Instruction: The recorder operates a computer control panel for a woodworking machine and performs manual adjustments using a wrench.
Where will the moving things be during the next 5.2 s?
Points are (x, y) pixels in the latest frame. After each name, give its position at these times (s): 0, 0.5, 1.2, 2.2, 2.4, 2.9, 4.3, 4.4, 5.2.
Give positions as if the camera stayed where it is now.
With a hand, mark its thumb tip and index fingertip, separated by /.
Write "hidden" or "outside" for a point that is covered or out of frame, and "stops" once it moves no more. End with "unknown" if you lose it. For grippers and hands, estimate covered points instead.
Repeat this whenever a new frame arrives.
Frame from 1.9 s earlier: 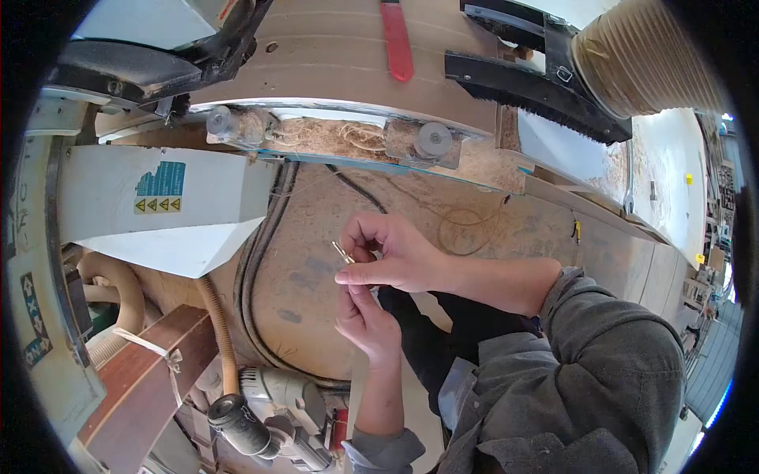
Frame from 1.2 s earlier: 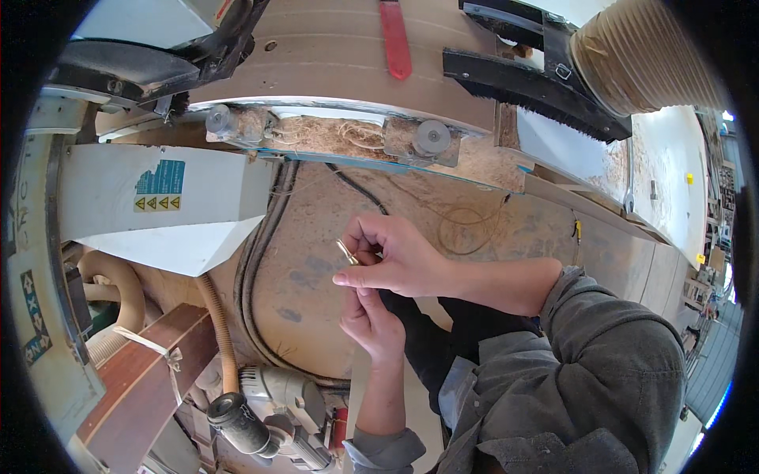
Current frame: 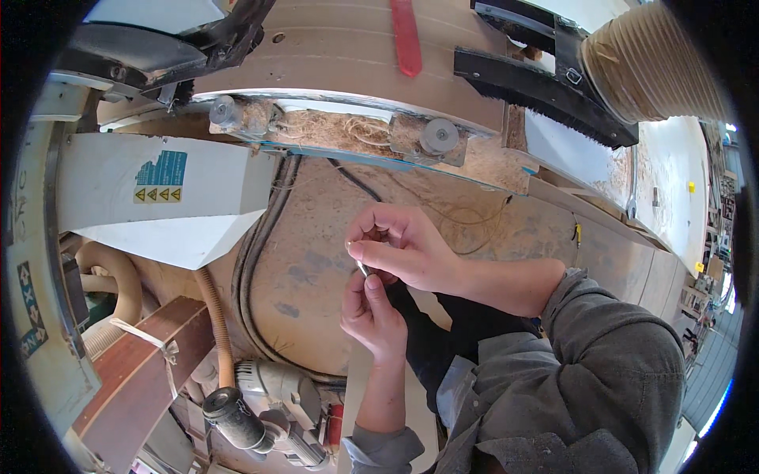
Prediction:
small metal router bit: (359, 263) (317, 231) (363, 238) (646, 277) (662, 269) (682, 314) (651, 381) stops
left hand: (369, 277)/(374, 269) (304, 244)/(301, 237) (358, 236)/(351, 231) (643, 282)/(645, 278) (660, 272)/(661, 269) (680, 315)/(681, 315) (652, 378)/(651, 380) stops
right hand: (355, 252)/(354, 251) (342, 218)/(340, 203) (398, 259)/(401, 218) (637, 323)/(638, 321) (635, 339)/(634, 339) (659, 344)/(656, 346) (647, 374)/(649, 378) stops

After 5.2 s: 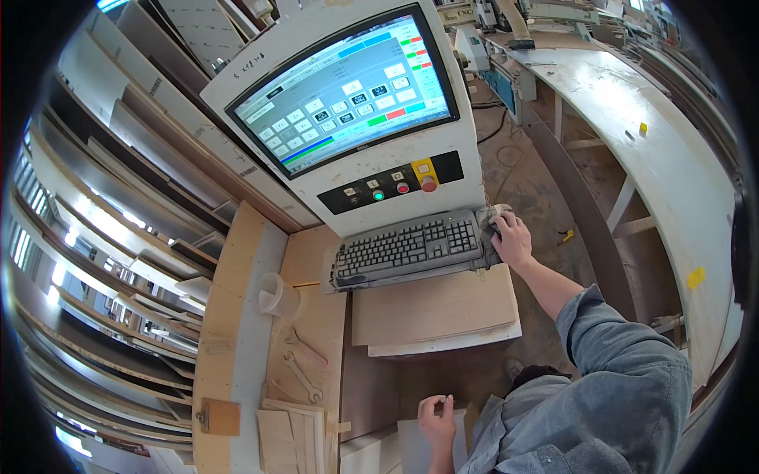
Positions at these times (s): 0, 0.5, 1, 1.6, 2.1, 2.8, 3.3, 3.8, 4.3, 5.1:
small metal router bit: (441, 403) (440, 404) (442, 400) (443, 400) (451, 401) (451, 399) (445, 401) (447, 400) (530, 315) (541, 152)
black computer mouse: (496, 228) (491, 226) (497, 224) (497, 224) (498, 225) (503, 224) (498, 225) (497, 224) (514, 222) hidden
left hand: (451, 399)/(445, 399) (450, 400)/(444, 401) (451, 398)/(447, 400) (450, 394)/(445, 395) (458, 397)/(452, 398) (462, 396)/(457, 396) (453, 394)/(448, 397) (456, 392)/(449, 394) (533, 312)/(528, 309) (539, 151)/(537, 154)
right hand: (499, 236)/(497, 220) (493, 235)/(491, 220) (496, 234)/(495, 220) (493, 233)/(494, 219) (496, 236)/(493, 220) (504, 234)/(503, 218) (495, 235)/(494, 220) (493, 235)/(493, 219) (512, 225)/(516, 209) (544, 157)/(542, 152)

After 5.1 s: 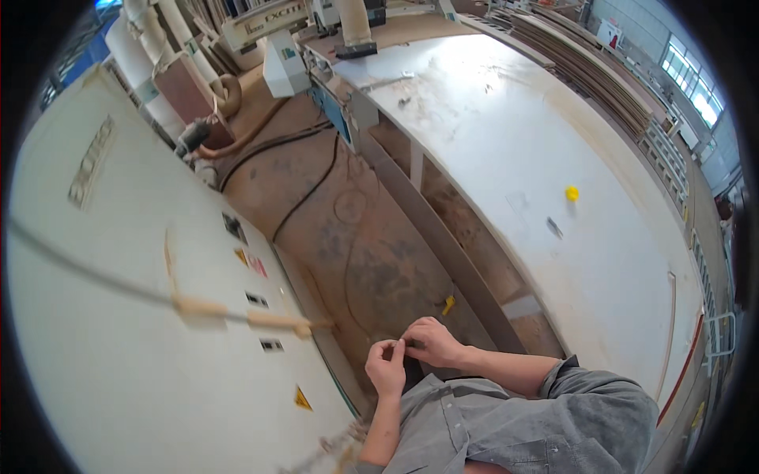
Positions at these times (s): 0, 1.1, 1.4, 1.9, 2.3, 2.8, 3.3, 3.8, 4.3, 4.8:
small metal router bit: (401, 344) (314, 61) (327, 49) (334, 48) (335, 47) (330, 49) (321, 87) (381, 171) (510, 365) outside
left hand: (397, 346)/(395, 347) (242, 153)/(243, 158) (235, 110)/(236, 113) (263, 75)/(264, 77) (275, 67)/(276, 68) (292, 68)/(293, 71) (321, 89)/(323, 93) (386, 164)/(383, 167) (515, 361)/(511, 361) outside
right hand: (407, 354)/(403, 347) (313, 60)/(312, 61) (325, 50)/(326, 54) (333, 49)/(336, 50) (333, 48)/(336, 48) (329, 50)/(331, 50) (316, 84)/(321, 84) (359, 202)/(364, 215) (408, 383)/(403, 392) outside

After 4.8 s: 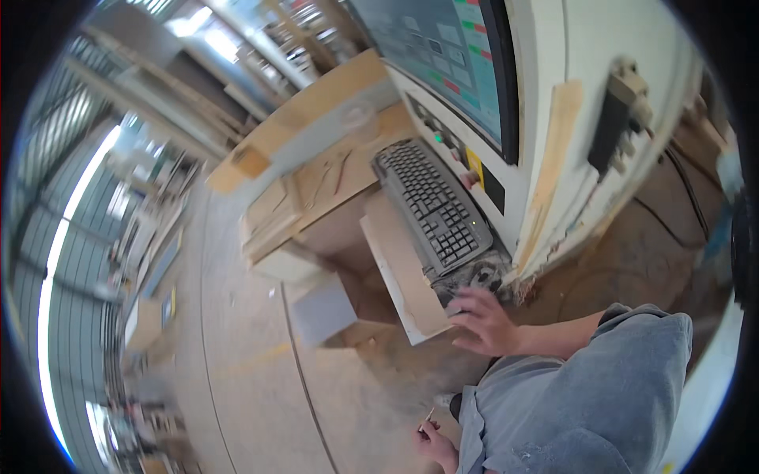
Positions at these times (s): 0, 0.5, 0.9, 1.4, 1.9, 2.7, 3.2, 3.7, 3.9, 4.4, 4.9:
small metal router bit: (427, 419) (348, 324) (376, 316) (352, 296) (350, 298) (354, 296) (430, 353) (559, 352) (607, 333) (708, 266) hidden
black computer mouse: (472, 284) (486, 289) (494, 283) (493, 285) (494, 285) (493, 280) (504, 300) (504, 300) hidden hidden hidden
left hand: (424, 425)/(429, 422) (346, 327)/(349, 325) (369, 315)/(372, 311) (347, 299)/(350, 297) (345, 297)/(348, 296) (350, 296)/(353, 296) (426, 351)/(431, 347) (560, 357)/(554, 355) (607, 338)/(599, 337) (710, 202)/(708, 204) (708, 177)/(705, 180)
right hand: (456, 336)/(451, 319) (475, 293)/(496, 274) (487, 288)/(505, 275) (486, 292)/(499, 280) (487, 287)/(499, 276) (484, 282)/(500, 273) (496, 316)/(511, 310) (558, 367)/(564, 363) (606, 348)/(610, 346) (707, 267)/(707, 267) unknown

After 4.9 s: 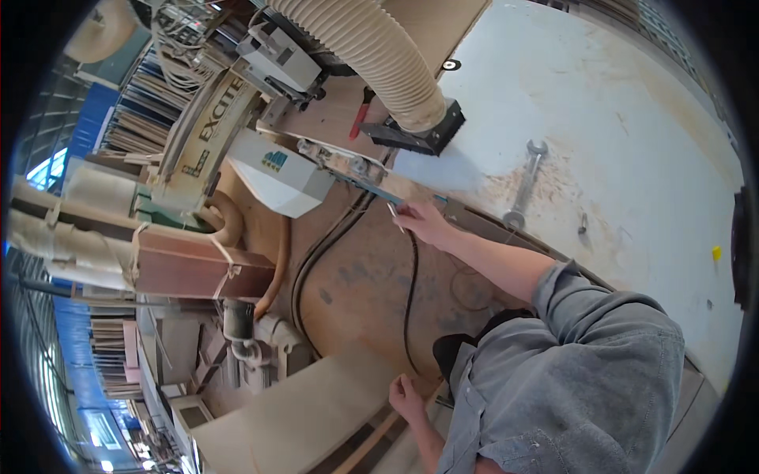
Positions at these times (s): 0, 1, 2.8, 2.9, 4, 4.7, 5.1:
small metal router bit: (396, 218) (332, 101) (326, 96) (326, 96) (325, 95) hidden hidden
left hand: (405, 376)/(408, 375) (304, 170)/(306, 166) (316, 88)/(319, 85) (317, 88)/(319, 84) (315, 87)/(318, 82) (317, 89)/(313, 82) (316, 89)/(312, 82)
right hand: (397, 222)/(394, 217) (334, 106)/(337, 102) (330, 100)/(331, 99) (330, 99)/(331, 99) (329, 99)/(330, 98) (320, 101)/(328, 90) (318, 100)/(328, 92)

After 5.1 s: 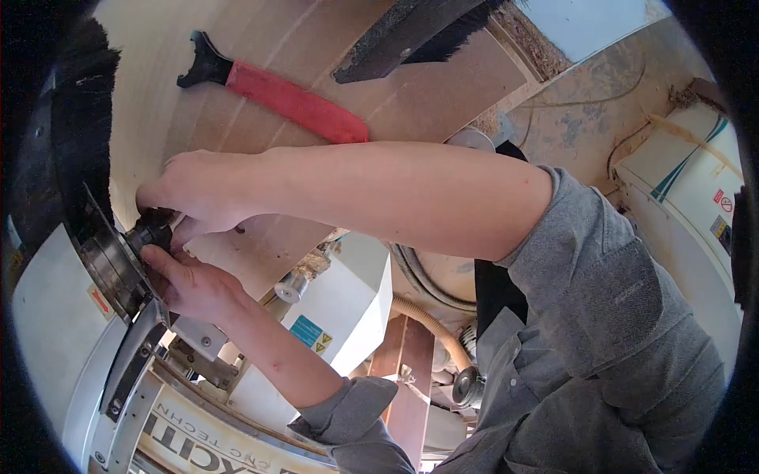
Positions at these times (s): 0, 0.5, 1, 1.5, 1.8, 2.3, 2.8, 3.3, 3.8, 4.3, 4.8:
black collet nut: (155, 224) (157, 228) (156, 229) (155, 224) (150, 242) (150, 242) (150, 242) hidden hidden hidden hidden
left hand: (148, 247)/(133, 255) (145, 247)/(134, 244) (148, 247)/(140, 247) (146, 247)/(142, 238) (179, 235)/(176, 226) (266, 205)/(217, 197) (400, 262)/(353, 253) (674, 149)/(670, 124) unknown
right hand: (180, 246)/(164, 213) (184, 219)/(169, 206) (183, 218)/(171, 206) (182, 199)/(165, 183) (238, 184)/(204, 165) (510, 232)/(492, 215) (640, 203)/(643, 180) unknown

